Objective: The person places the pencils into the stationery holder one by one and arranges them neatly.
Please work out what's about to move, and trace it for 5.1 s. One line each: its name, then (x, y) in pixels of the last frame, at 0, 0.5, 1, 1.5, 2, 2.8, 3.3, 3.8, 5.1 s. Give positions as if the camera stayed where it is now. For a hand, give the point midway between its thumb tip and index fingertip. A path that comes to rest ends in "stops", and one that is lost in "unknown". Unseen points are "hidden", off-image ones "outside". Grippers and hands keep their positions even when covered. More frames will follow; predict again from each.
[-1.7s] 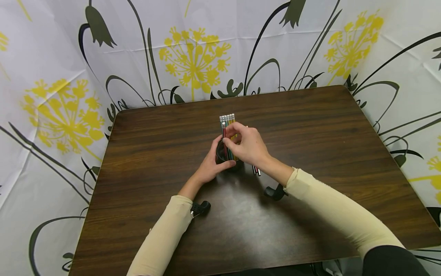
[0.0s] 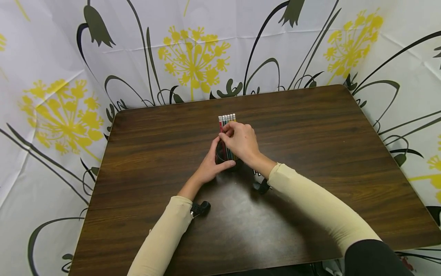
black and white striped pencil: (258, 171) (258, 171) (258, 171) (254, 152) (259, 154) (254, 125) (239, 130) (235, 138) (235, 138)
right hand: (214, 133) (218, 129) (242, 127) (242, 140) (247, 142) (245, 112) (232, 118) (227, 130) (225, 131)

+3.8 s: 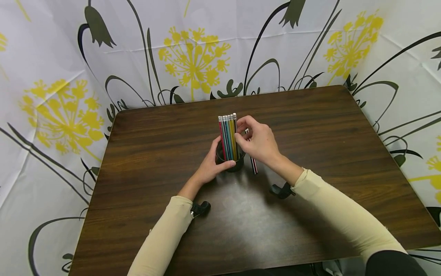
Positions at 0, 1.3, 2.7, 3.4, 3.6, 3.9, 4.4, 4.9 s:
red striped pencil: (256, 166) (256, 166) (252, 150) (259, 152) (259, 150) (257, 136) (247, 121) (234, 138)
right hand: (228, 131) (226, 131) (241, 140) (247, 142) (247, 139) (246, 124) (238, 109) (225, 132)

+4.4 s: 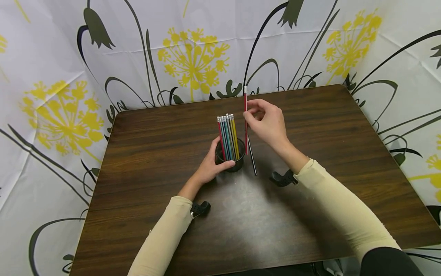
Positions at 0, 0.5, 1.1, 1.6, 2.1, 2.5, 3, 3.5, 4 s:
red striped pencil: (246, 121) (233, 138) (230, 145) (228, 141) (226, 140) stops
right hand: (237, 109) (224, 132) (222, 143) (219, 136) (217, 135) (218, 133) (239, 125) (239, 139) (240, 136)

